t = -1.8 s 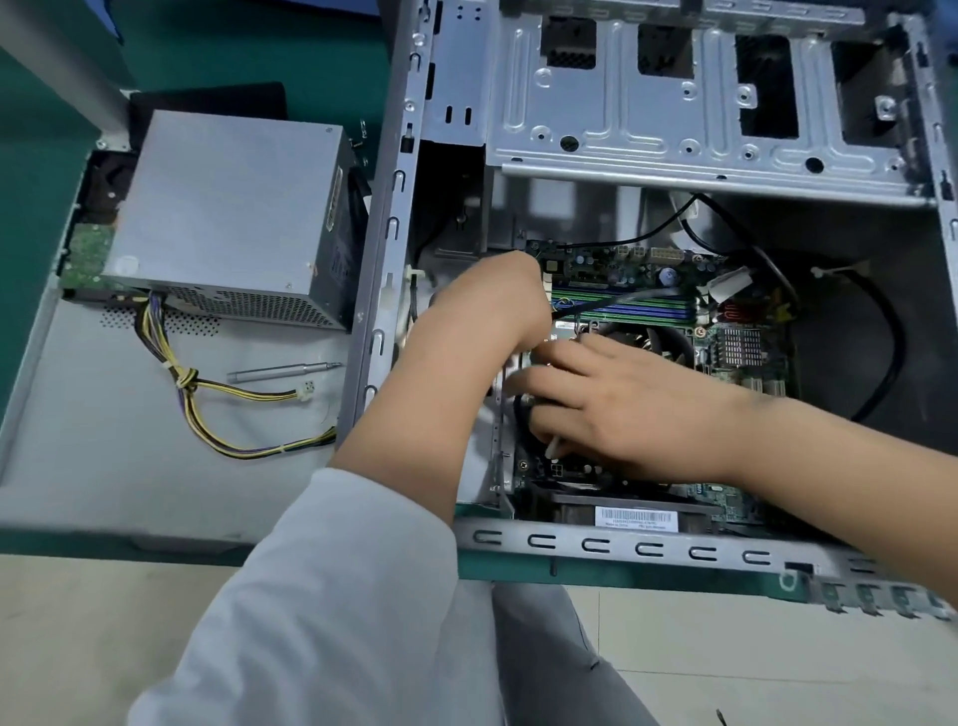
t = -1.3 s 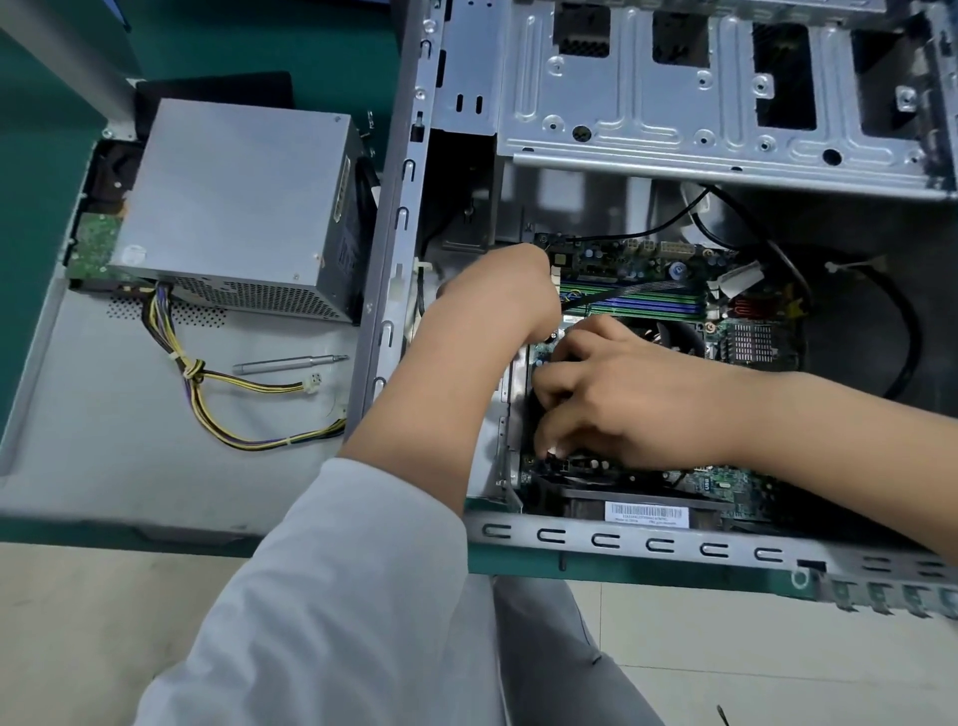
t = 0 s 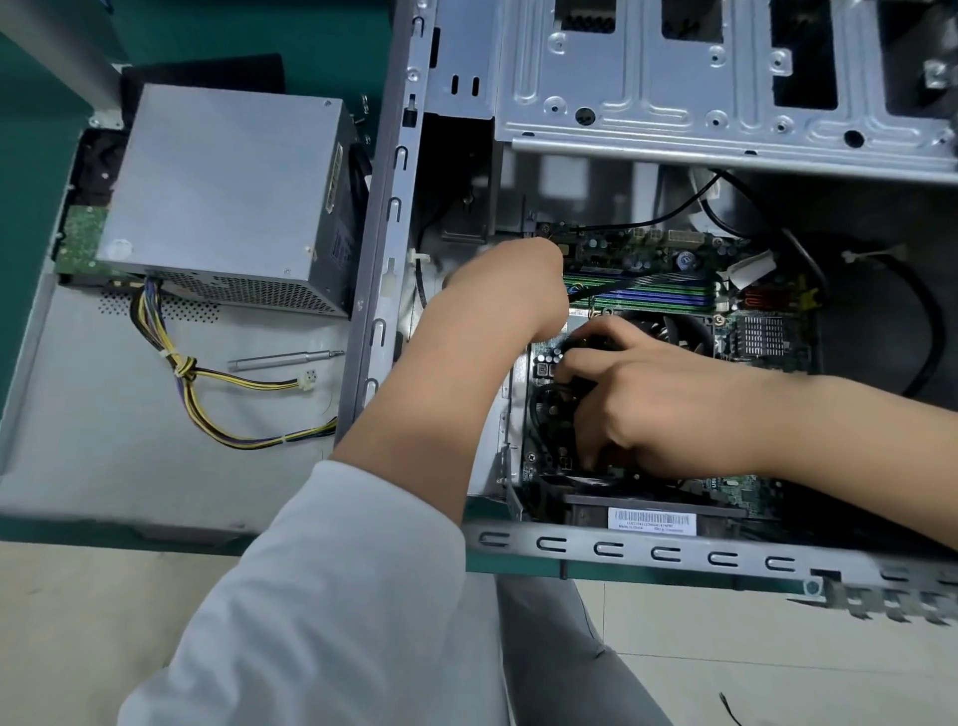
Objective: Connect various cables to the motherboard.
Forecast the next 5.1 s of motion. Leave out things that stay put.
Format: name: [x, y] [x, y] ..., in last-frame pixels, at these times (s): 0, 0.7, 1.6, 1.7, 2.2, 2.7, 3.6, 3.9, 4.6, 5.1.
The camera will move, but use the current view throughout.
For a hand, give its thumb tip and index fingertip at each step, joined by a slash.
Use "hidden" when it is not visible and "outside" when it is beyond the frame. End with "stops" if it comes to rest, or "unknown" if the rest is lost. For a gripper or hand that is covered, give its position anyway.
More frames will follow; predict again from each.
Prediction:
black cable with white tag: [617, 286] [618, 292] [620, 294] [619, 297] stops
right hand: [621, 442]/[592, 454] [591, 433]/[599, 448] [588, 438]/[585, 457] [588, 434]/[584, 459] [586, 428]/[592, 454] [588, 445]/[593, 464] [572, 439]/[574, 452] stops

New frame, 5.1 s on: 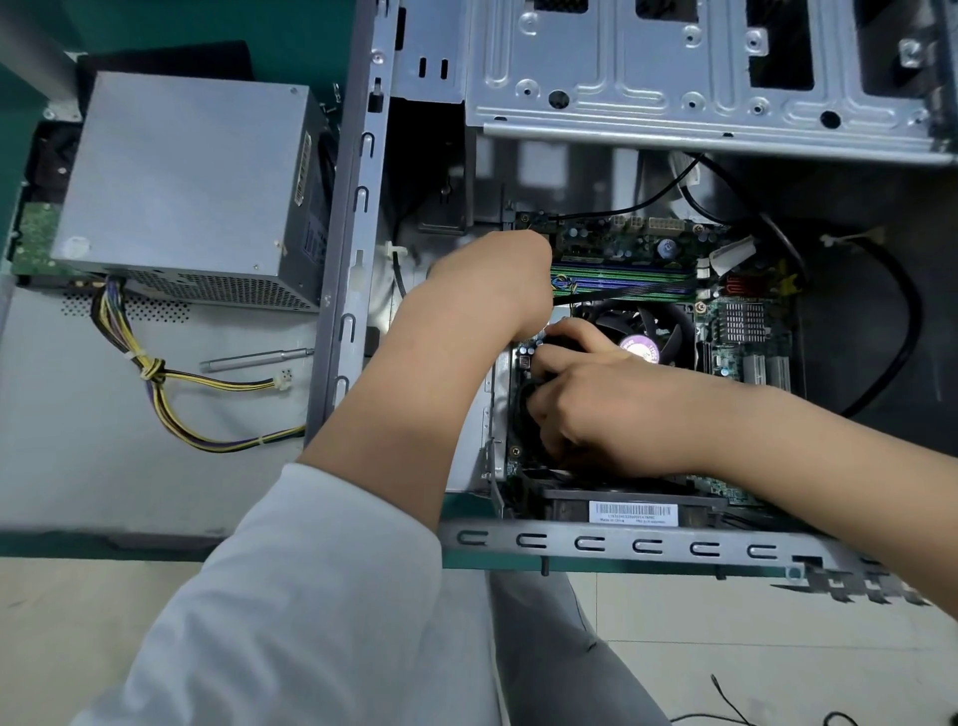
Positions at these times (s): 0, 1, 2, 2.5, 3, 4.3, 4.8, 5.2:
right hand: [556, 434]/[567, 448] [556, 437]/[572, 447] [554, 439]/[576, 449] [552, 441]/[573, 447] [559, 433]/[561, 447] [552, 435]/[571, 446] [560, 427]/[553, 443] [558, 420]/[549, 438]

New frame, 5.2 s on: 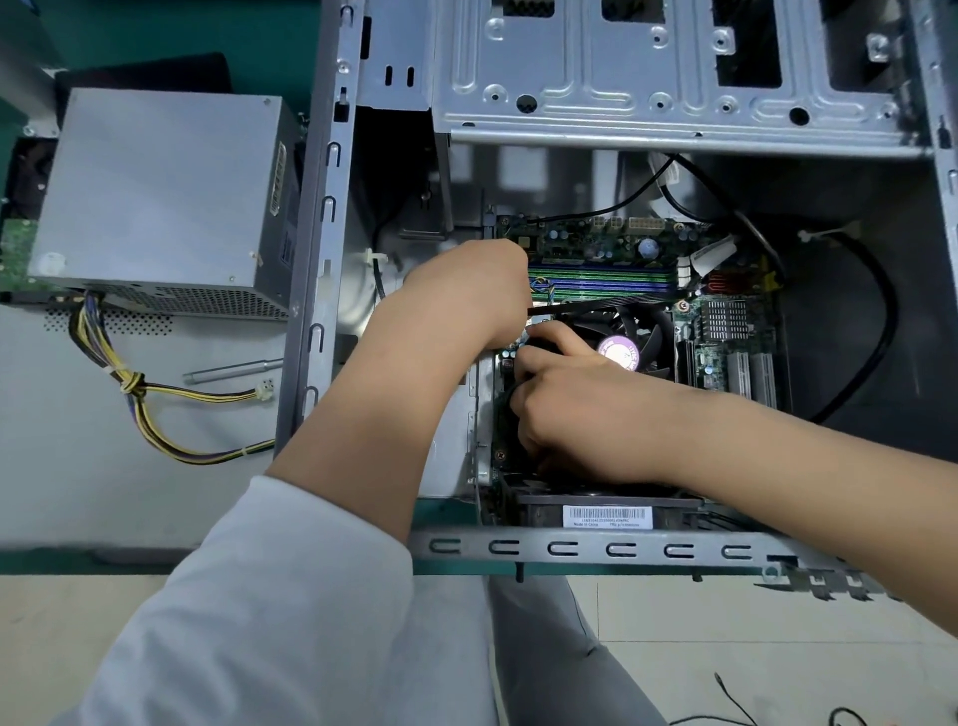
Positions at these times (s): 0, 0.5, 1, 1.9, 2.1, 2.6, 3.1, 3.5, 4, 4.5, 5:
black cable with white tag: [581, 305] [581, 302] [582, 303] [585, 305] [587, 308] [586, 307] [576, 263] [574, 260] [566, 253] [628, 402] [682, 386]
left hand: [502, 313]/[513, 304] [501, 311]/[514, 299] [501, 314]/[516, 298] [505, 317]/[519, 303] [505, 317]/[521, 304] [503, 320]/[520, 306] [501, 289]/[522, 293] [503, 288]/[523, 290] [519, 289]/[533, 278] [558, 409]/[569, 394] [553, 432]/[535, 404]
right hand: [541, 423]/[533, 441] [549, 432]/[545, 449] [540, 442]/[547, 450] [546, 441]/[545, 453] [541, 435]/[542, 446] [546, 433]/[543, 447] [564, 442]/[553, 453] [547, 444]/[554, 448] [551, 376]/[527, 374] [673, 417]/[669, 411] [664, 423]/[734, 410]

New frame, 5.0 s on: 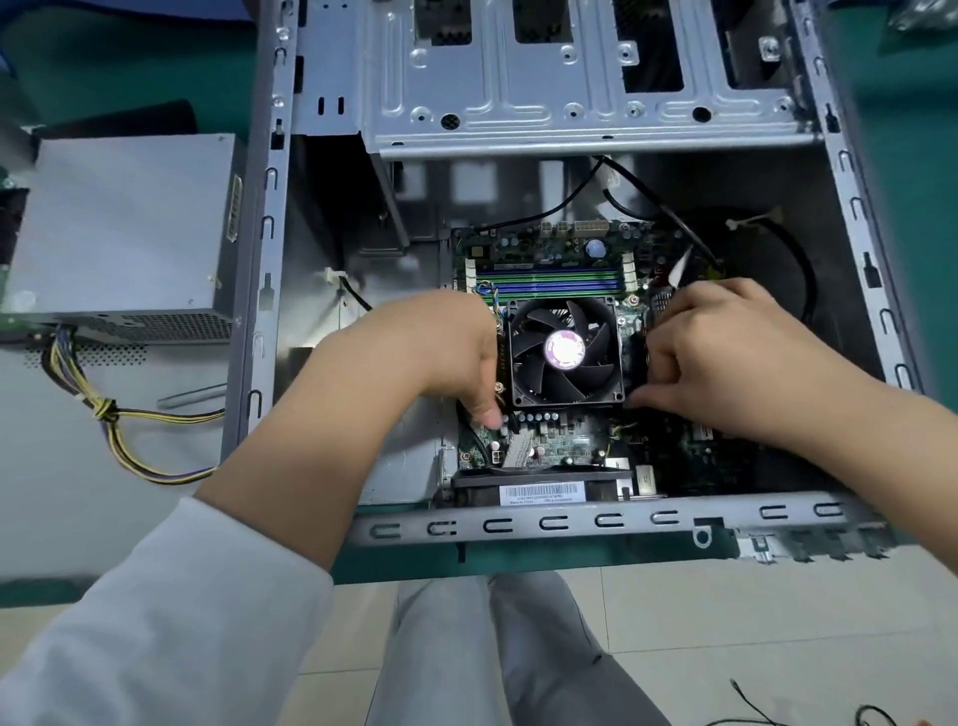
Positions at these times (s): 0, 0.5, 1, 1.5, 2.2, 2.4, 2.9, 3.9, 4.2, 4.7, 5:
black cable with white tag: [635, 374] [640, 349] [647, 322] [653, 294] [653, 294] [653, 294] [653, 294] hidden hidden hidden hidden
thin multicolored CPU fan cable: [489, 290] [489, 290] [476, 307] [479, 304] [485, 294] [487, 292] [490, 291] hidden hidden hidden hidden
left hand: [509, 426]/[491, 401] [444, 316]/[438, 311] [461, 330]/[455, 338] [463, 320]/[453, 340] [473, 328]/[464, 320] [466, 322]/[463, 313] [469, 337]/[464, 321] [161, 256]/[143, 208] [131, 302]/[17, 250] [131, 305]/[99, 361] [78, 280]/[98, 330]
right hand: [617, 410]/[677, 391] [503, 300]/[511, 249] [490, 291]/[488, 287] [502, 338]/[511, 296] [499, 337]/[506, 288] [500, 336]/[505, 290] [501, 337]/[509, 291] [305, 124]/[287, 89] [253, 143]/[281, 75] stops

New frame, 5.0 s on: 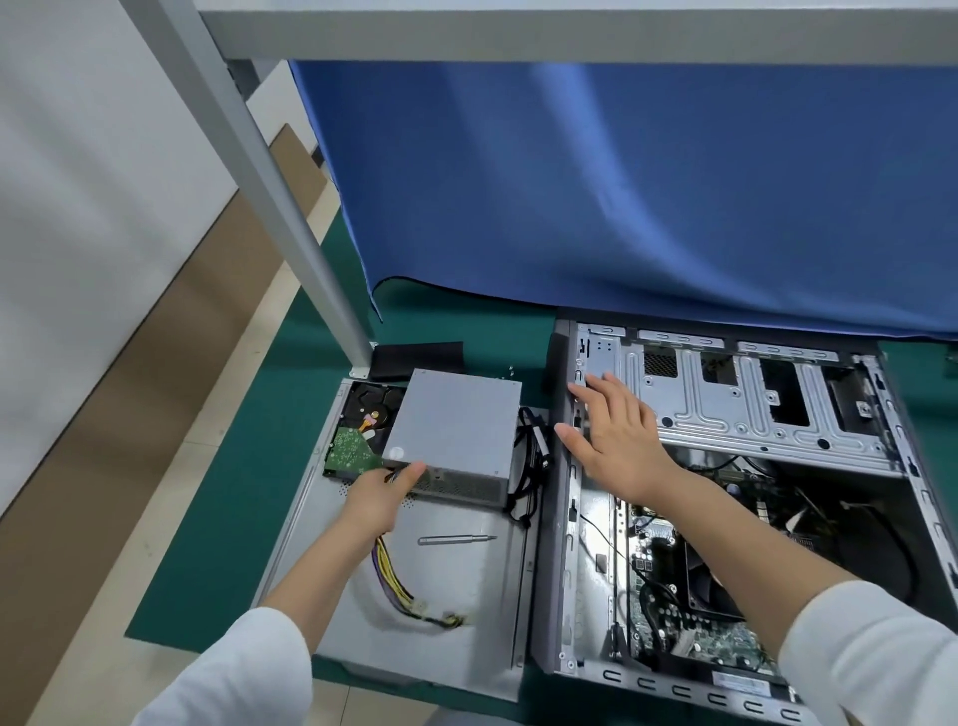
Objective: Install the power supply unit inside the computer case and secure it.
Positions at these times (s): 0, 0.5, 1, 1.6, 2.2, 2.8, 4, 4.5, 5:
gray power supply unit: [454, 436] [457, 419] [501, 459] [794, 528] [773, 562] [738, 554] [786, 563] [777, 572] [748, 552]
left hand: [422, 460]/[412, 487] [444, 380]/[428, 430] [541, 363]/[448, 405] [937, 457]/[780, 480] [820, 619]/[781, 483] [714, 478]/[642, 471] [695, 577]/[703, 446] [733, 624]/[702, 465] [701, 619]/[692, 466]
right hand: [561, 421]/[569, 381] [562, 420]/[569, 381] [582, 472]/[577, 376] [904, 559]/[815, 509] [836, 636]/[829, 487] [854, 567]/[817, 516] [812, 603]/[726, 458] [771, 602]/[694, 462] [851, 669]/[817, 496]

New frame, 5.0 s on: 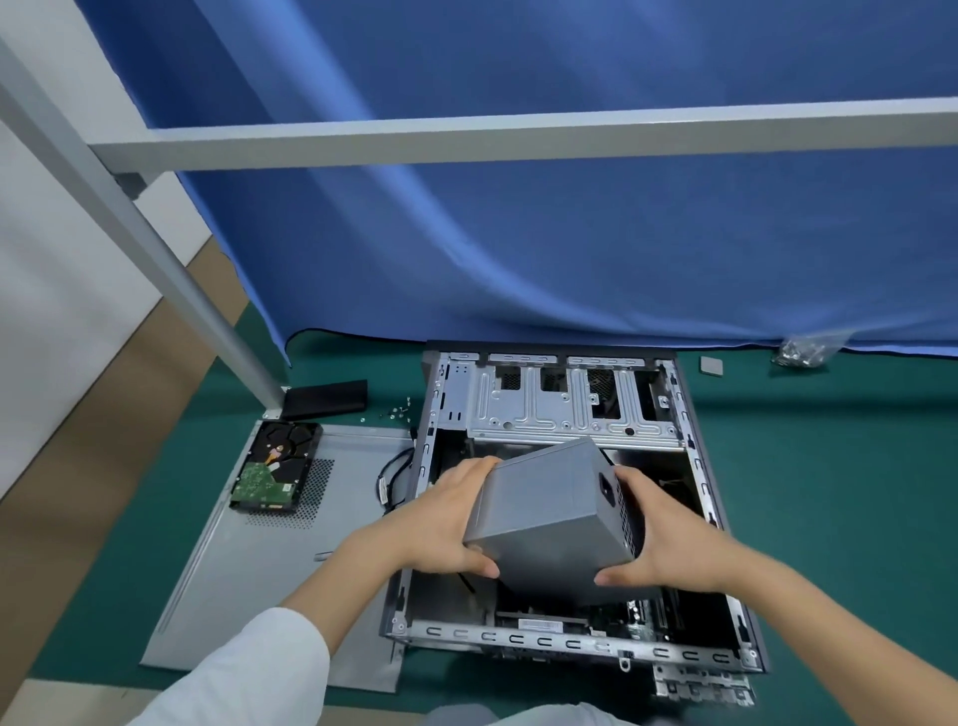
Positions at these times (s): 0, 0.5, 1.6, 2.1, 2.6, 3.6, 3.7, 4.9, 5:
slim silver screwdriver: [326, 555] [326, 555] [352, 547] [345, 467] [376, 392] [438, 363] [439, 362] [641, 416] [664, 416]
left hand: [503, 574]/[505, 454] [476, 554]/[482, 463] [351, 549]/[359, 530] [340, 478]/[342, 475] [402, 403]/[386, 400] [402, 411]/[398, 407] [402, 403]/[401, 403] [552, 448]/[558, 441] [568, 450]/[573, 444]
right hand: [593, 590]/[597, 467] [569, 562]/[554, 438] [407, 471]/[420, 463] [386, 446]/[376, 415] [406, 409]/[400, 403] [436, 376]/[443, 383] [436, 376]/[444, 383] [605, 415]/[590, 409] [632, 419]/[612, 412]

